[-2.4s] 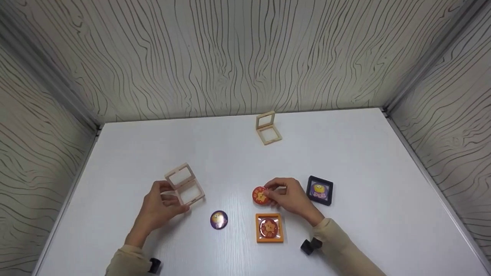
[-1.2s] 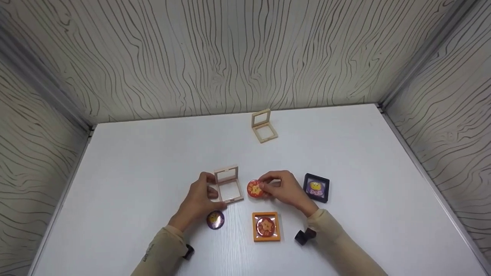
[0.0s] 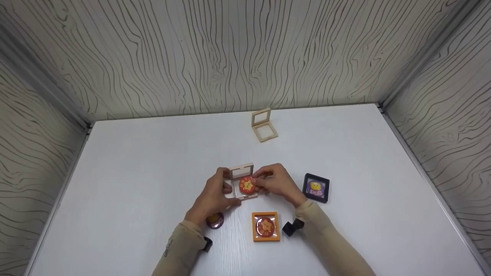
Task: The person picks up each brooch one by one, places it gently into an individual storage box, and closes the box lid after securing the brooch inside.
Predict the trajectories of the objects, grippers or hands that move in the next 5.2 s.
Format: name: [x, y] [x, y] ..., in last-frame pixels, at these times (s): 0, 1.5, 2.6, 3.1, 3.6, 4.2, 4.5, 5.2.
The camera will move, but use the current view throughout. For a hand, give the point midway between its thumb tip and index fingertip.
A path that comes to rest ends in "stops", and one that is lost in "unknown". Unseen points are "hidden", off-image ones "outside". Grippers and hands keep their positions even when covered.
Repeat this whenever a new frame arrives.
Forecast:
right hand: [258, 187] [258, 188] [257, 176] [257, 180] [258, 192] [259, 203] stops

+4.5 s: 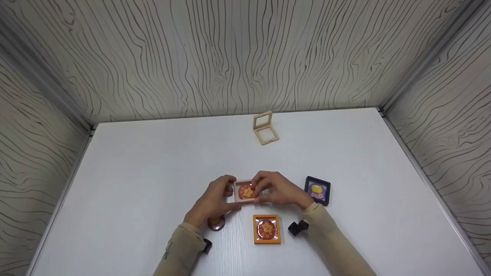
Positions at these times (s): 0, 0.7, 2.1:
left hand: [245, 199] [245, 199] [234, 222]
right hand: [260, 207] [260, 208] [277, 158]

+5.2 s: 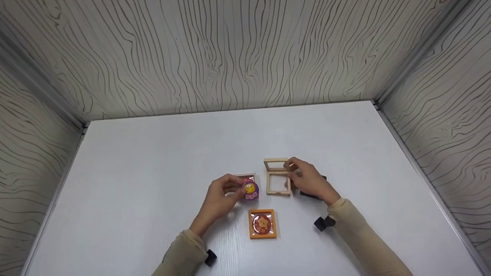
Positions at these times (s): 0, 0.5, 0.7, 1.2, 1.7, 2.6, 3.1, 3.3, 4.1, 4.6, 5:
beige hinged display box: [278, 179] [278, 186] [278, 189] stops
purple round brooch with yellow figure: [250, 190] [263, 189] [267, 189] [275, 191] stops
left hand: [251, 194] [264, 192] [268, 191] [276, 193] [279, 194] [279, 194] [278, 194] [277, 194] [270, 198] [272, 203] [272, 203]

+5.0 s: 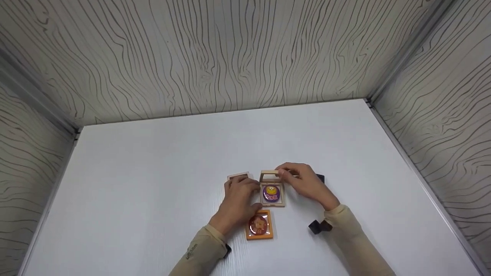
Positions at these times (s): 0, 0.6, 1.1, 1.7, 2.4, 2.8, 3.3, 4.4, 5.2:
left hand: [268, 203] [268, 203] [268, 202] [269, 201] [269, 201] [269, 202] [268, 201] [192, 162] unknown
right hand: [282, 179] [283, 192] [282, 204] [281, 207] [282, 208] [281, 208] [280, 208] [320, 158] [324, 157]

